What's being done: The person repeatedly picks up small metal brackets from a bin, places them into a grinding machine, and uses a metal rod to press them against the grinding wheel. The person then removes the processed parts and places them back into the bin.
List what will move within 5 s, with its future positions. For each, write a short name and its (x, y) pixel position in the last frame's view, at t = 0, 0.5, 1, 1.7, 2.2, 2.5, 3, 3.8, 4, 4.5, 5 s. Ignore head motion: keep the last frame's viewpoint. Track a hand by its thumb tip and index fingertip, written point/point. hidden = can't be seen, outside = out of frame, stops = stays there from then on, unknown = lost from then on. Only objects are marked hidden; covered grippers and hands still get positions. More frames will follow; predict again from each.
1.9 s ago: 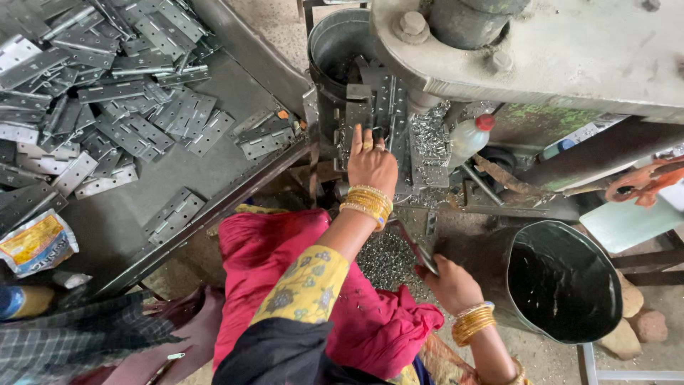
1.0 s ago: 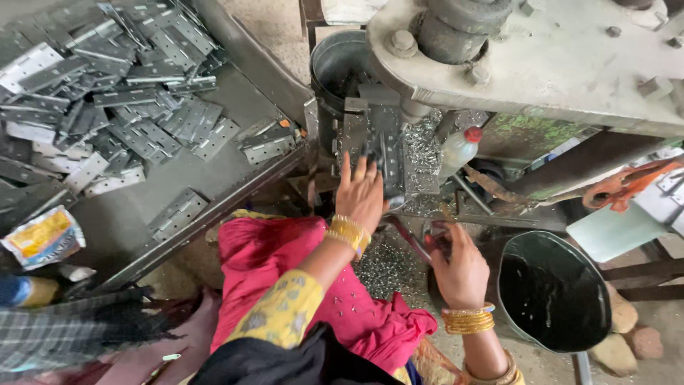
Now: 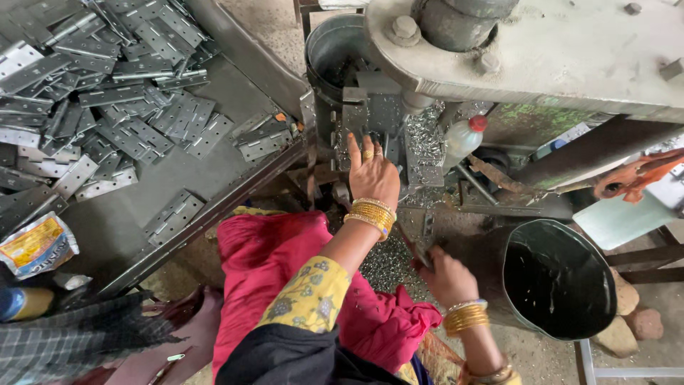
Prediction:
bent metal lever handle: (415, 249) (409, 249) (405, 249) (411, 254) (409, 256) (408, 265) (417, 237) stops
steel hinge with holes: (379, 152) (385, 151) (382, 147) (388, 129) (386, 125) (389, 134) (391, 124) stops
left hand: (385, 168)/(380, 165) (384, 172)/(378, 167) (386, 172)/(381, 165) (385, 159)/(381, 151) (382, 156)/(381, 150) (389, 155)/(386, 143) (271, 134)/(264, 117) (248, 149)/(229, 134) (254, 146)/(235, 133) (238, 158)/(233, 145) (263, 135)/(262, 131)
right hand: (416, 269)/(427, 252) (409, 259)/(425, 256) (409, 268)/(417, 265) (415, 274)/(418, 269) (411, 275)/(422, 279) (417, 278)/(423, 275) (449, 225)/(463, 218) (442, 212)/(455, 205) (441, 212)/(456, 205) (442, 217)/(456, 206) (444, 218)/(457, 211)

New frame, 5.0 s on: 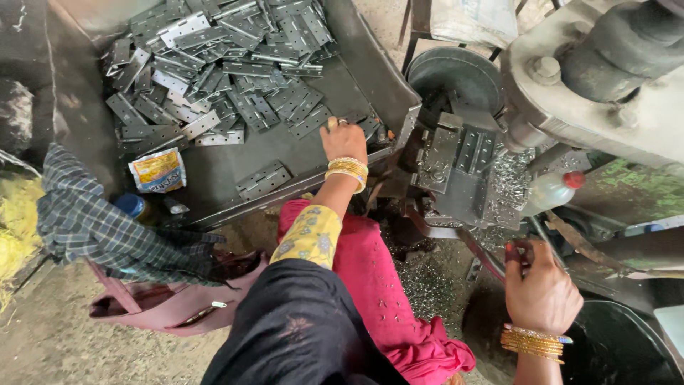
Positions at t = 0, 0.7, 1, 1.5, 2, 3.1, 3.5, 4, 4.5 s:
bent metal lever handle: (483, 256) (483, 256) (483, 256) hidden hidden (480, 271) (473, 280) (484, 279) (472, 277)
steel hinge with holes: (474, 151) (474, 151) (474, 151) (474, 151) (474, 151) (474, 151) (474, 151) (489, 120) hidden
steel hinge with holes: (369, 134) (358, 125) (384, 156) (506, 222) (507, 227) (485, 168) (482, 175) (488, 157) (487, 147)
left hand: (352, 133)/(351, 131) (339, 136)/(334, 127) (367, 179)/(363, 155) (473, 258)/(488, 239) (472, 253)/(478, 241) (461, 202)/(455, 201) (460, 200)/(456, 199) (464, 189)/(459, 188) (464, 183)/(463, 176)
right hand: (511, 250)/(527, 248) (508, 247)/(525, 243) (499, 258)/(514, 244) (486, 264)/(510, 228) (494, 275)/(504, 236) (471, 299)/(480, 297) (466, 300)/(468, 305) (488, 297)/(484, 314) (487, 297)/(472, 327)

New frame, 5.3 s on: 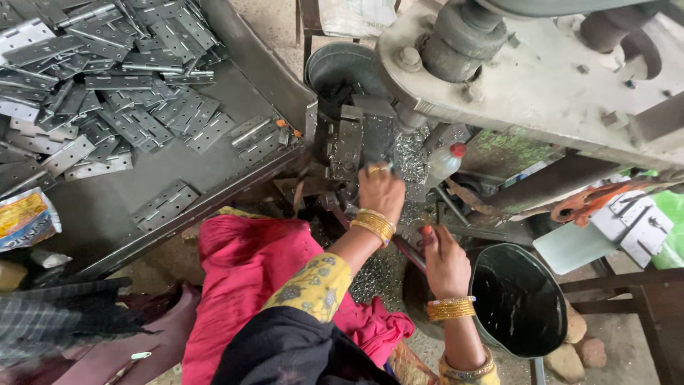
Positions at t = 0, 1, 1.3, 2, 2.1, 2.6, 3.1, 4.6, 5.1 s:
bent metal lever handle: (410, 252) (380, 251) (385, 251) (362, 272) (329, 256) (329, 256) (329, 256) (385, 251) (392, 258)
steel hinge with holes: (378, 150) (376, 153) (378, 143) (367, 141) (367, 141) (367, 141) (367, 141) (367, 141) (375, 120)
steel hinge with holes: (262, 148) (262, 148) (262, 148) (262, 148) (262, 148) (262, 148) (232, 155) (381, 155) (376, 158)
steel hinge with holes: (251, 133) (251, 133) (251, 133) (251, 133) (251, 133) (251, 133) (229, 132) (214, 143) (214, 143)
left hand: (395, 180)/(390, 179) (376, 184)/(372, 174) (375, 179)/(372, 178) (362, 169)/(358, 155) (313, 168)/(306, 154) (230, 159)/(228, 158) (235, 147)/(241, 129) (373, 183)/(366, 177) (371, 182)/(367, 176)
right hand: (429, 230)/(430, 234) (407, 269)/(404, 292) (416, 265)/(420, 291) (410, 275)/(409, 281) (434, 266)/(430, 262) (436, 237)/(435, 232) (437, 227)/(442, 229) (396, 268)/(401, 282) (413, 266)/(418, 286)

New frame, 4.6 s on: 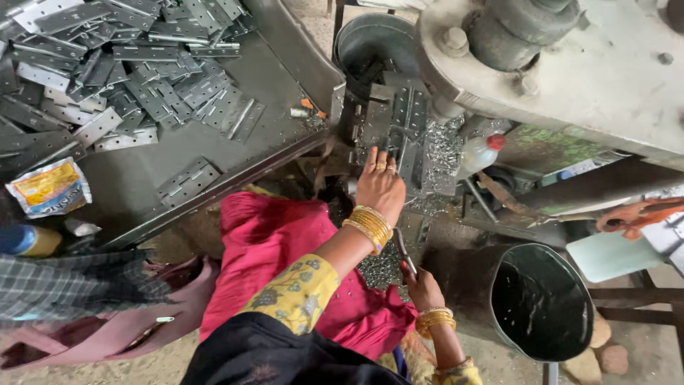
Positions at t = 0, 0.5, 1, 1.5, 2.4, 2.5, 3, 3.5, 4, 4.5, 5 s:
bent metal lever handle: (404, 253) (412, 261) (403, 267) (433, 252) (406, 260) (403, 256) (412, 264) (410, 260) (400, 267) (421, 254) (421, 254)
steel hinge with holes: (404, 152) (400, 155) (399, 139) (403, 184) (400, 166) (396, 160) (399, 167) (403, 142) (400, 142) (398, 131) (398, 131)
steel hinge with holes: (223, 109) (223, 109) (223, 109) (223, 109) (223, 109) (223, 109) (223, 109) (223, 109) (223, 109) (223, 109) (242, 127)
steel hinge with holes: (245, 120) (245, 120) (245, 120) (245, 120) (245, 120) (245, 120) (245, 120) (245, 120) (245, 120) (226, 137) (278, 139)
left hand: (392, 179)/(385, 172) (390, 178)/(386, 172) (395, 174)/(393, 163) (392, 198)/(395, 190) (398, 186)/(393, 184) (395, 189)/(390, 184) (392, 186)/(389, 182) (393, 181)/(390, 175) (400, 175)/(396, 172) (241, 141)/(241, 130) (232, 130)/(227, 123)
right hand: (407, 267)/(411, 280) (424, 266)/(427, 286) (420, 280)/(415, 296) (465, 231)/(455, 229) (416, 272)/(421, 278) (419, 270)/(423, 277) (421, 263)/(426, 282) (420, 268)/(420, 291) (413, 276)/(413, 292) (451, 239)/(453, 238) (459, 237)/(459, 240)

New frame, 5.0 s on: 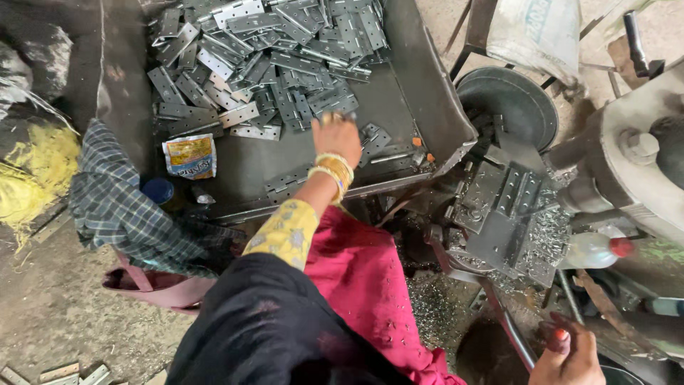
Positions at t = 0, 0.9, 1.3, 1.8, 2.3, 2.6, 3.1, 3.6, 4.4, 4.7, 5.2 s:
bent metal lever handle: (507, 321) (509, 316) (500, 309) (469, 325) (469, 315) (460, 317) (466, 326) (505, 346) (468, 321) (466, 317) (471, 324)
steel hinge with holes: (518, 191) (518, 191) (518, 191) (518, 191) (536, 177) (524, 169) hidden hidden hidden hidden hidden
steel hinge with holes: (371, 142) (381, 157) stops
steel hinge with holes: (333, 104) (335, 128) (499, 217) (503, 222) (511, 218) (512, 203) (522, 190) (520, 216) (497, 226) (501, 228) (508, 212)
left hand: (348, 137)/(345, 129) (336, 148)/(340, 144) (486, 223)/(486, 213) (485, 240)/(479, 237) (489, 233)/(484, 229) (491, 232)/(488, 225) (501, 221)/(502, 210) (521, 242)/(524, 233) (489, 245)/(490, 226) (487, 244)/(487, 230) (487, 233)/(482, 228)
right hand: (556, 322)/(551, 324) (546, 316)/(546, 313) (523, 318)/(532, 312) (465, 329)/(474, 340) (485, 332)/(469, 357) (479, 333)/(466, 351) (475, 332)/(461, 360) (546, 323)/(528, 318) (488, 335)/(484, 340) (476, 328)/(470, 344) (485, 326)/(472, 350)

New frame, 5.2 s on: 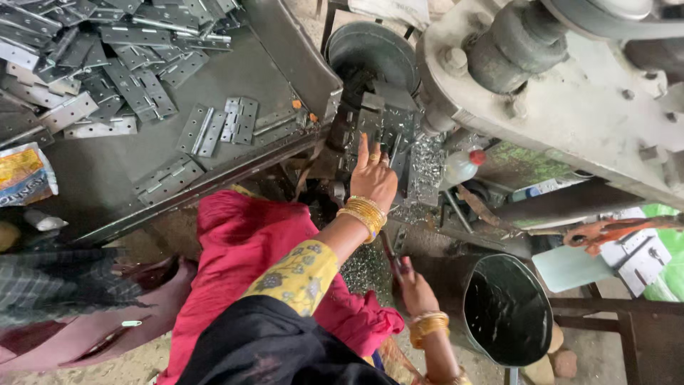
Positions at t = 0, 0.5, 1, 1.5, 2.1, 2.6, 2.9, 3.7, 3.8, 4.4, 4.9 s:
bent metal lever handle: (392, 260) (400, 257) (422, 267) (422, 267) (422, 267) (419, 252) (422, 250) (393, 252) (403, 260) (392, 257) (397, 261)
steel hinge with holes: (239, 121) (239, 121) (244, 118) (238, 131) (228, 147) stops
steel hinge with holes: (394, 150) (398, 132) (406, 125) (406, 125) (406, 125) (406, 125) (406, 125) (406, 125) (412, 112) hidden hidden
steel hinge with holes: (202, 130) (202, 130) (202, 130) (220, 119) (186, 140) (353, 141) (406, 173) (404, 147) (405, 149) (403, 132) (413, 126)
left hand: (386, 175)/(381, 172) (382, 174)/(380, 166) (274, 117)/(271, 99) (229, 126)/(232, 110) (192, 150)/(182, 134) (337, 174)/(342, 166) (397, 193)/(390, 183) (396, 174)/(391, 162) (393, 173)/(389, 164) (397, 168)/(392, 156) (401, 158)/(399, 142)
right hand: (407, 257)/(403, 282) (412, 267)/(410, 289) (478, 266)/(464, 255) (469, 247)/(453, 242) (448, 243)/(445, 243) (436, 239)/(437, 237) (431, 248)/(428, 247) (407, 264)/(406, 283) (418, 261)/(415, 281) (407, 266)/(407, 289) (406, 267)/(401, 281)

